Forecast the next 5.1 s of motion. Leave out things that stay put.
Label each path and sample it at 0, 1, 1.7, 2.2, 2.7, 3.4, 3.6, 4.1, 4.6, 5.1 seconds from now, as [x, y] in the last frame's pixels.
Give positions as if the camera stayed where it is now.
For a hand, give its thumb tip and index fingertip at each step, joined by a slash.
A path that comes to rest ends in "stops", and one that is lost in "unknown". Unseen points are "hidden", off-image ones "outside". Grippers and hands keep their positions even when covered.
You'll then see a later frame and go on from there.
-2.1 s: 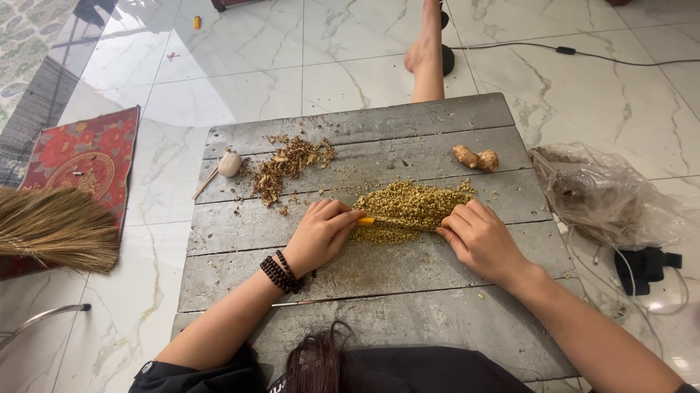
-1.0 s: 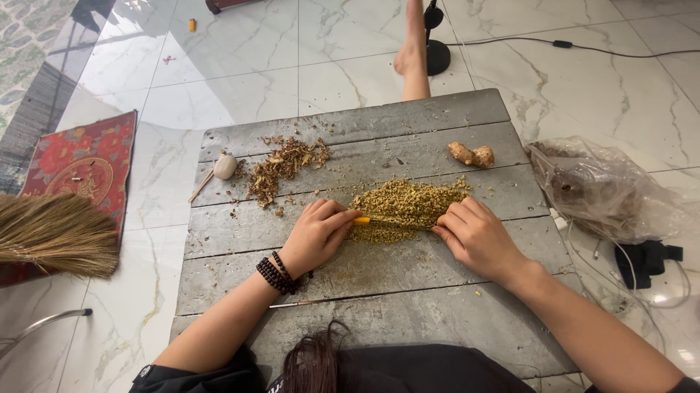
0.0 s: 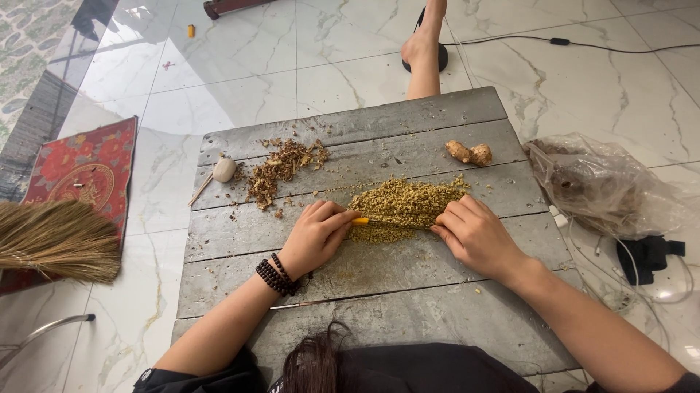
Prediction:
left hand: [349, 223]/[357, 215] [350, 218]/[355, 215] [347, 213]/[357, 210] [348, 214]/[361, 210] [351, 218]/[363, 212] [353, 210]/[361, 206] [353, 204]/[362, 203] [349, 206]/[362, 203] [354, 211]/[362, 207] [357, 212]/[364, 208]
right hand: [435, 226]/[441, 227] [432, 224]/[443, 223] [431, 223]/[441, 222] [437, 221]/[444, 222] [443, 210]/[459, 171] [442, 215]/[450, 166] [440, 215]/[449, 167] [439, 217]/[448, 172] [441, 214]/[452, 170] [440, 213]/[455, 168]

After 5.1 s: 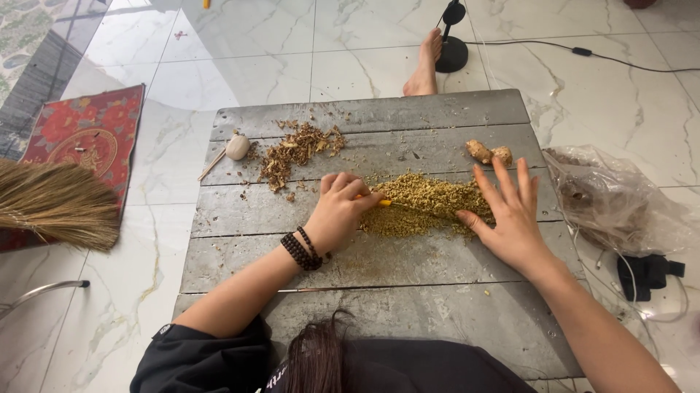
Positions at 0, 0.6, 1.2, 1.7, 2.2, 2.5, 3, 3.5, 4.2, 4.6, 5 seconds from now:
right hand: [458, 209]/[476, 166] [457, 213]/[475, 169] [456, 213]/[476, 175] [456, 210]/[473, 177] [455, 212]/[476, 176] [455, 212]/[474, 177] [455, 215]/[472, 178] [456, 213]/[469, 180] [455, 213]/[469, 176] [452, 214]/[471, 171] [452, 212]/[473, 170]

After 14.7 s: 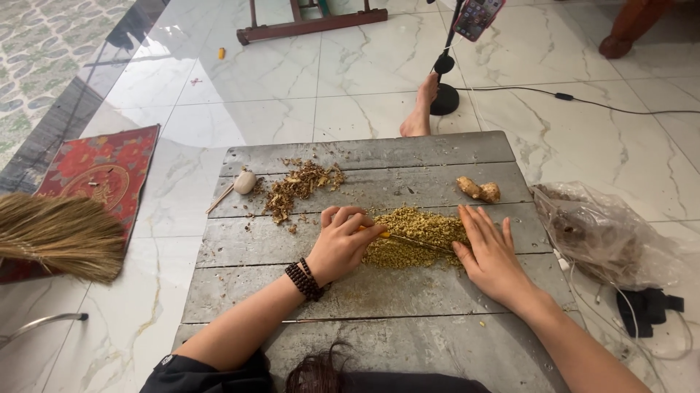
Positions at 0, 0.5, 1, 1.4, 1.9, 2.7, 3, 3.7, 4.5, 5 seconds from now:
right hand: [453, 243]/[458, 206] [448, 221]/[437, 205] [385, 180]/[382, 146] [422, 157]/[440, 112] [421, 203]/[431, 132] [496, 142]/[534, 106] [437, 174]/[433, 102] [467, 149]/[488, 102] [411, 259]/[397, 201] [424, 248]/[413, 180]

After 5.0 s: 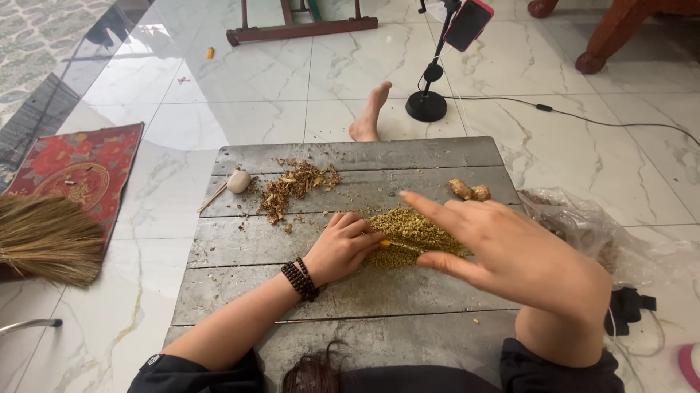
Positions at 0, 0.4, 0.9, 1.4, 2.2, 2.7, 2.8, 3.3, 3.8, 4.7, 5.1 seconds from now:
knife with yellow-orange handle: [400, 246] [398, 243] [399, 245] [396, 234] [398, 236] [396, 231] [398, 230] [399, 231] [397, 229] stops
left hand: [377, 245]/[384, 233] [375, 243]/[382, 231] [377, 246]/[383, 233] [376, 227]/[378, 223] [375, 232]/[378, 232] [378, 228]/[378, 225] [377, 224]/[379, 220] [382, 223]/[384, 220] [376, 217]/[384, 215] [374, 221]/[377, 212] [372, 221]/[374, 215]
right hand: [429, 247]/[418, 181] [467, 299]/[462, 245] [485, 237]/[494, 199] [450, 251]/[453, 247] [450, 243]/[453, 246] [451, 238]/[456, 237] [448, 246]/[454, 244] [447, 248]/[453, 247] stops

